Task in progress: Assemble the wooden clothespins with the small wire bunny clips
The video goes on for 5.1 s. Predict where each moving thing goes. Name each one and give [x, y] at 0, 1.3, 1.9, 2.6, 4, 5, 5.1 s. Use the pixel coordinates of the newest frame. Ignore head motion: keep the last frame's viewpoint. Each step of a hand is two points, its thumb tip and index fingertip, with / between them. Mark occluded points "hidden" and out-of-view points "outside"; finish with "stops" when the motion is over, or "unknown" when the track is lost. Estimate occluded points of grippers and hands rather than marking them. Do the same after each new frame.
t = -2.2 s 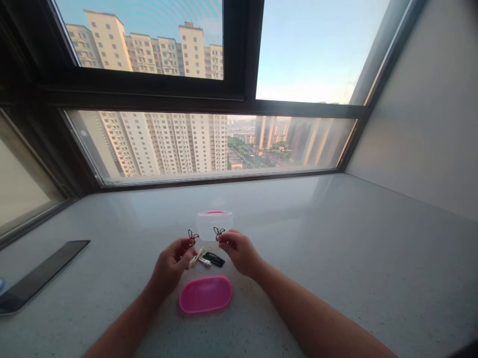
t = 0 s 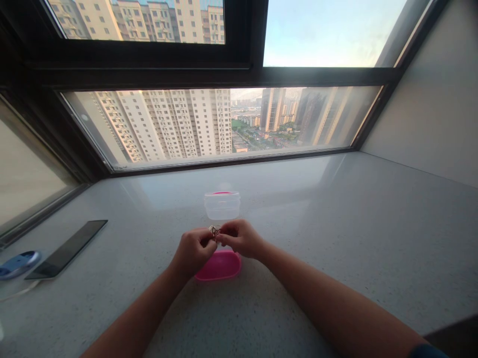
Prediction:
wire bunny clip: [214, 233] [205, 207] [214, 204] [218, 205] hidden hidden hidden
wire bunny clip: [216, 233] [206, 207] [215, 205] [220, 206] hidden hidden hidden
left hand: [214, 240]/[214, 249] [203, 208]/[199, 205] [213, 205]/[209, 203] [218, 203]/[218, 201] [222, 210]/[222, 216] [183, 222]/[172, 238] [186, 224]/[177, 239]
right hand: [217, 239]/[219, 242] [221, 227]/[223, 232] [234, 217]/[231, 200] [227, 204]/[230, 186] [229, 205]/[227, 206] [210, 241]/[213, 239] [210, 242]/[212, 239]

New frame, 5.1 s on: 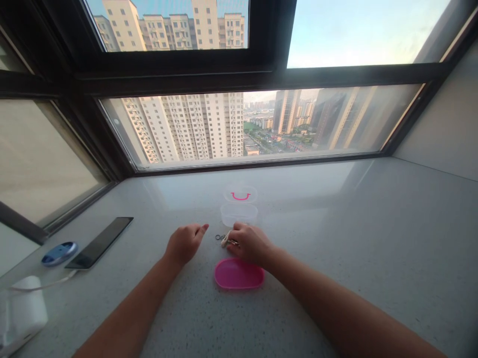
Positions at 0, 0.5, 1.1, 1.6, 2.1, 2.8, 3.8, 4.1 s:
wooden clothespin: [226, 239] [226, 239] [226, 238] [223, 224] [223, 222] [228, 223] [214, 218] [213, 219]
wooden clothespin: [233, 243] [233, 240] [232, 238] [234, 225] [239, 226] [243, 227] [239, 228] [241, 224]
left hand: [207, 226]/[198, 241] [224, 244]/[216, 244] [223, 240]/[220, 245] [223, 230]/[226, 236] [226, 228]/[222, 230] [231, 231]/[231, 231] [218, 223]/[219, 228] [217, 223]/[218, 225]
right hand: [230, 247]/[231, 244] [234, 246]/[234, 245] [240, 247]/[239, 246] [239, 231]/[236, 234] [237, 230]/[239, 233] [243, 229]/[240, 229] [241, 238]/[234, 220] [241, 237]/[231, 232]

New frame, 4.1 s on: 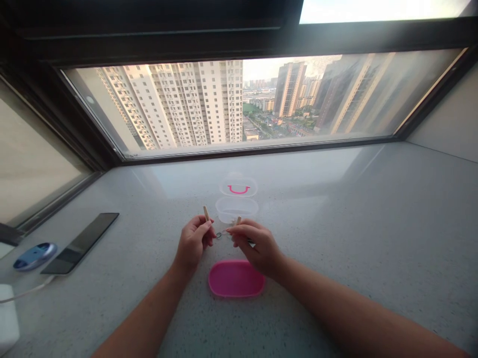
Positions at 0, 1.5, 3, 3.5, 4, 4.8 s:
wooden clothespin: [206, 216] [228, 221] [224, 226] [226, 228] [224, 229] [218, 226]
left hand: [211, 221]/[212, 223] [228, 233]/[228, 236] [232, 242]/[233, 243] [234, 242]/[235, 245] [233, 241]/[236, 246] [221, 235]/[224, 243]

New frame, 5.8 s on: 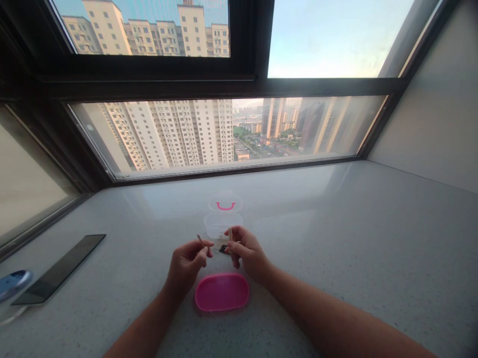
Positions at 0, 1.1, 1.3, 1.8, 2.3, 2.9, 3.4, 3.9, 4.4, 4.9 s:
wooden clothespin: [201, 243] [209, 239] [208, 238] [206, 235] [210, 241] [213, 234] [216, 235] [216, 241] [216, 241] [206, 233]
wooden clothespin: [231, 237] [227, 239] [226, 239] [226, 236] [225, 233] [225, 237] [224, 238] [221, 243] [221, 243] [226, 231]
left hand: [208, 248]/[213, 247] [213, 247]/[215, 249] [212, 246]/[214, 249] [211, 244]/[215, 240] [213, 246]/[215, 241] [216, 248]/[217, 247] [218, 250]/[218, 256] [220, 254]/[218, 263] [220, 256]/[221, 261] [212, 245]/[209, 255]
right hand: [228, 243]/[227, 237] [223, 246]/[231, 247] [224, 246]/[231, 247] [225, 244]/[220, 238] [222, 249]/[219, 241] [221, 250]/[225, 252] [223, 247]/[227, 256] [221, 252]/[224, 263] [222, 253]/[223, 263] [225, 243]/[227, 252]

